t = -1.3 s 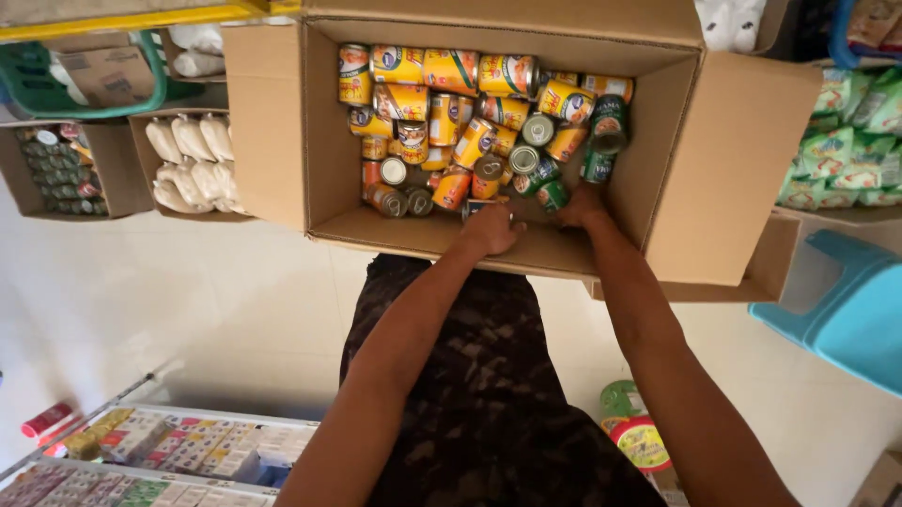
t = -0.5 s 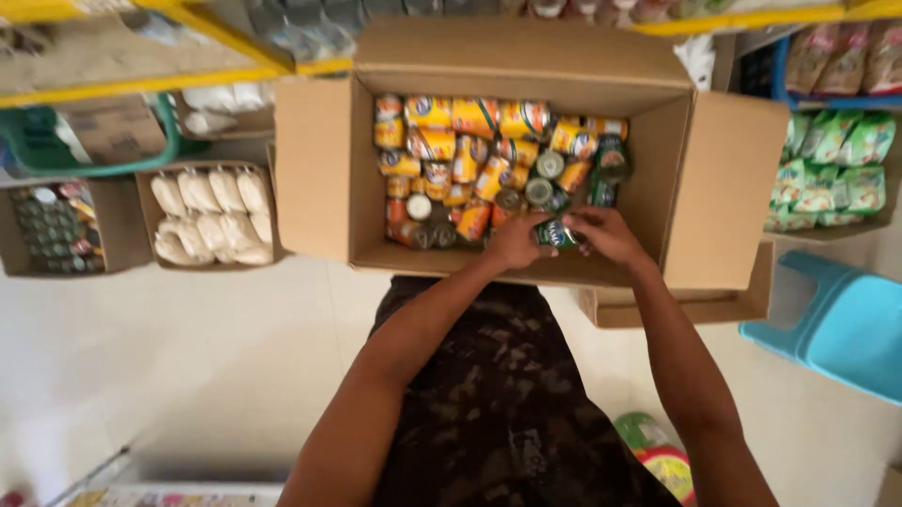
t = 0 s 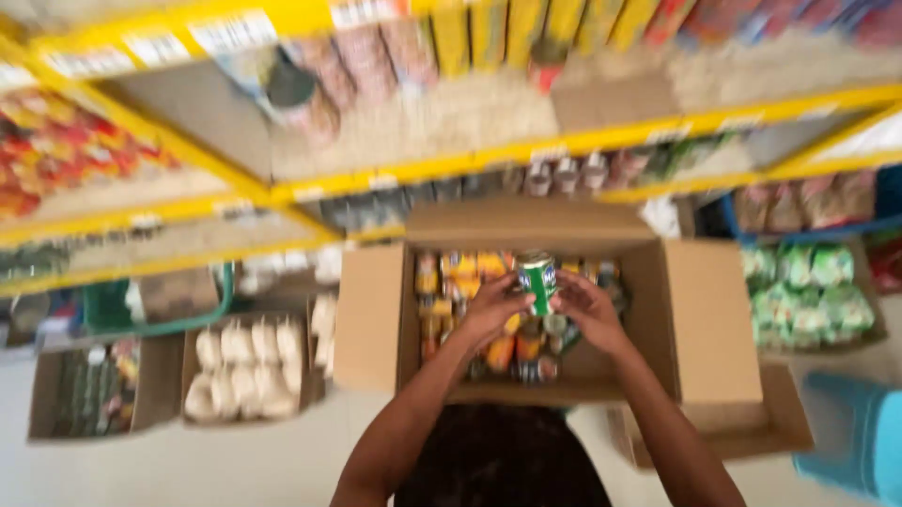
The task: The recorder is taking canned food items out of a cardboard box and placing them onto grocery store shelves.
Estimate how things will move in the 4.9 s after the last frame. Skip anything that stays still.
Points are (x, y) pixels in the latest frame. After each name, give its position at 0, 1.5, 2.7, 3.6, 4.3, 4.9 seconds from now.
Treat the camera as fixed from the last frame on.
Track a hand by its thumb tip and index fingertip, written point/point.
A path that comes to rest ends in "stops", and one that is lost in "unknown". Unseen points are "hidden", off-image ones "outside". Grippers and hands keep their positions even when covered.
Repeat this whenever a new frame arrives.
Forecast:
green MAMA tuna can: (537, 284) outside outside hidden hidden hidden
green MAMA tuna can: hidden hidden hidden hidden (596, 307) (573, 338)
left hand: (532, 298)/(536, 276) outside outside (575, 269)/(577, 261) (558, 341)/(554, 338) (573, 333)/(567, 330)
right hand: (557, 302)/(556, 274) outside outside (610, 282)/(606, 265) (597, 306)/(597, 298) (586, 343)/(585, 332)

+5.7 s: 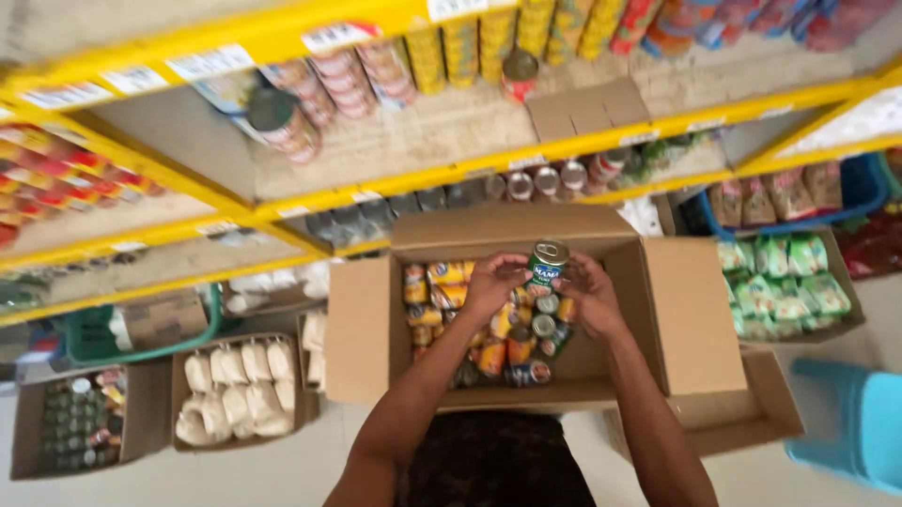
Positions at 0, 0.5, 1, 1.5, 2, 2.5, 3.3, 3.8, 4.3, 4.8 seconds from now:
green MAMA tuna can: (547, 266) (543, 132) outside outside outside outside hidden hidden hidden hidden
green MAMA tuna can: (557, 338) (557, 338) (557, 338) (557, 338) (557, 338) (557, 338) (557, 338) (557, 338) (564, 319) (571, 325)
left hand: (530, 273)/(528, 262) (513, 157)/(511, 132) outside outside outside outside (536, 80)/(529, 62) (555, 302)/(553, 295) (563, 346)/(561, 330) (573, 349)/(566, 314)
right hand: (556, 284)/(562, 254) (563, 165)/(580, 109) outside outside outside outside (638, 128)/(640, 97) (589, 307)/(584, 303) (565, 321)/(571, 318) (571, 329)/(569, 332)

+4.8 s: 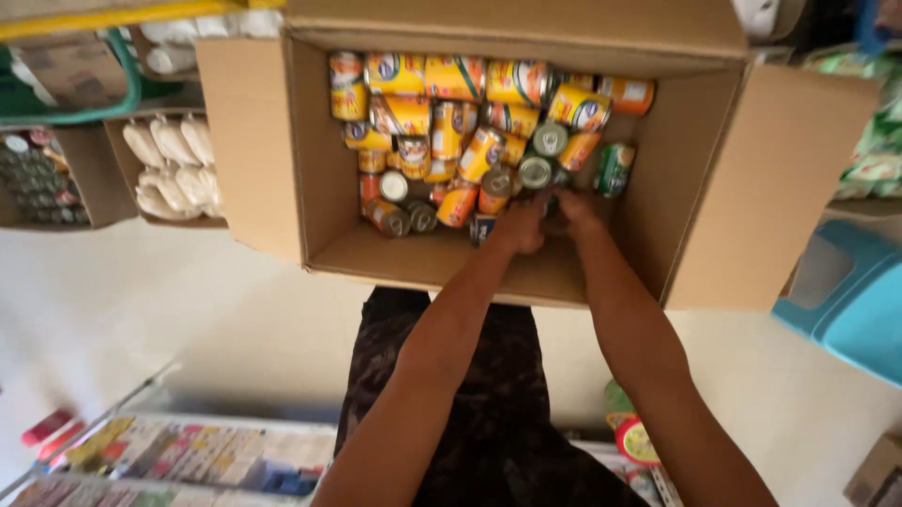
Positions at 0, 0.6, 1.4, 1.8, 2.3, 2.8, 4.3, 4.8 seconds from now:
green MAMA tuna can: (551, 192) (555, 201) (562, 215) (515, 51) hidden hidden hidden hidden
left hand: (539, 235)/(546, 183) (551, 243)/(557, 215) (540, 223)/(542, 203) (497, 160)/(471, 47) unknown
right hand: (553, 191)/(550, 192) (561, 176)/(558, 176) (568, 223)/(583, 186) (539, 121)/outside unknown

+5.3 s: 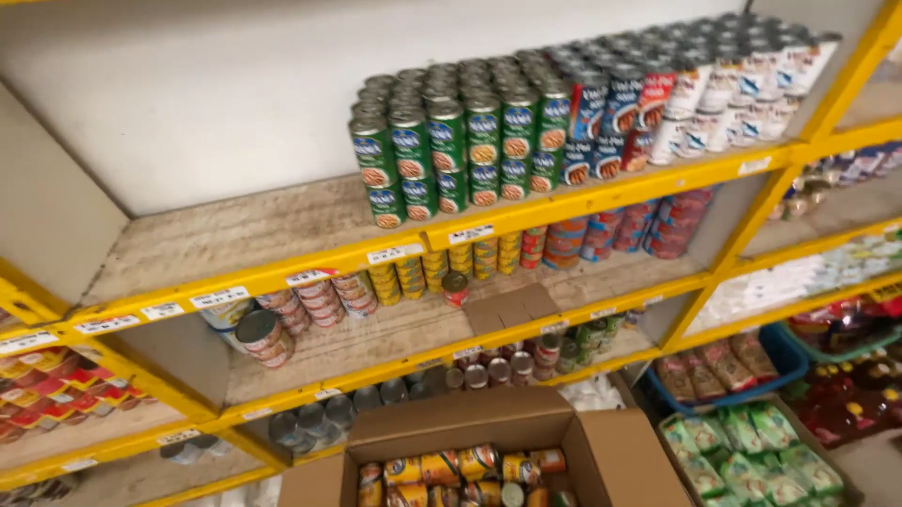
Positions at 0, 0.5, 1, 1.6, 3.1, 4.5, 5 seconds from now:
green MAMA tuna can: (564, 503) (564, 503) outside outside outside outside outside
yellow-labelled canned food: hidden hidden hidden hidden hidden outside (398, 424)
left hand: (421, 495)/(408, 474) outside outside outside outside outside (385, 456)/(381, 417)
right hand: (516, 482)/(517, 464) outside/(543, 493) outside/(568, 489) outside outside outside (409, 449)/(412, 414)

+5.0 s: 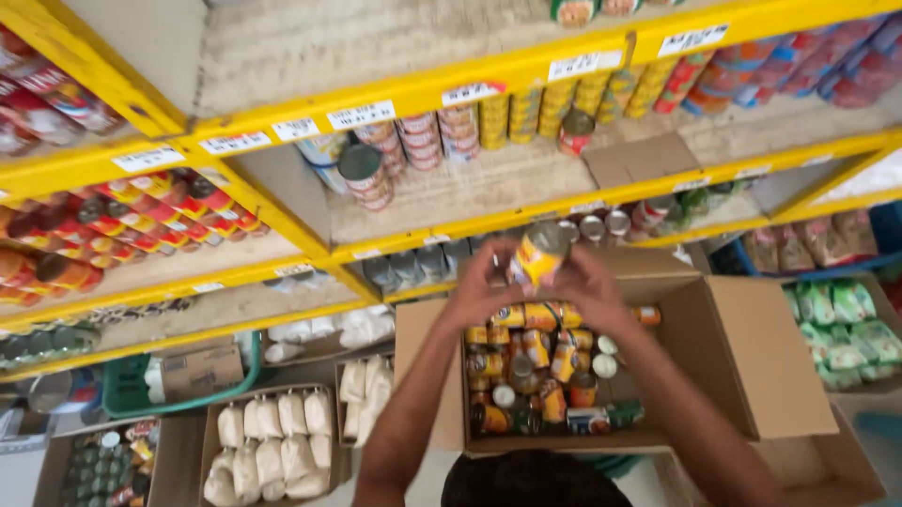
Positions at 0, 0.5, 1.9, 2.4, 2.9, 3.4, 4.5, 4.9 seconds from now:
yellow-labelled canned food: (538, 258) outside outside outside outside outside hidden hidden
left hand: (529, 288)/(521, 250) (494, 1)/outside outside outside outside outside outside (518, 331)/(516, 323)
right hand: (549, 283)/(548, 248) (515, 11)/outside (508, 19)/outside (494, 17)/outside outside outside outside unknown

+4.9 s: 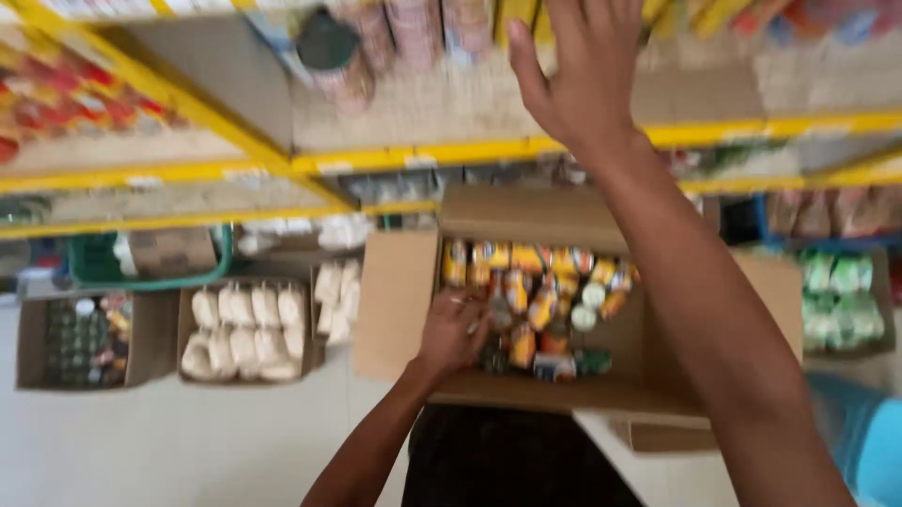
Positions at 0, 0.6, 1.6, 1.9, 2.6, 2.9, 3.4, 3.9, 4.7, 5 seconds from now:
yellow-labelled canned food: hidden hidden (488, 304) (478, 328) (509, 291) (526, 215) outside outside outside outside
left hand: (488, 315)/(488, 307) (481, 329)/(472, 312) (483, 313)/(481, 289) (492, 343)/(484, 329) (518, 308)/(512, 285) (522, 246)/(522, 187) outside outside outside outside

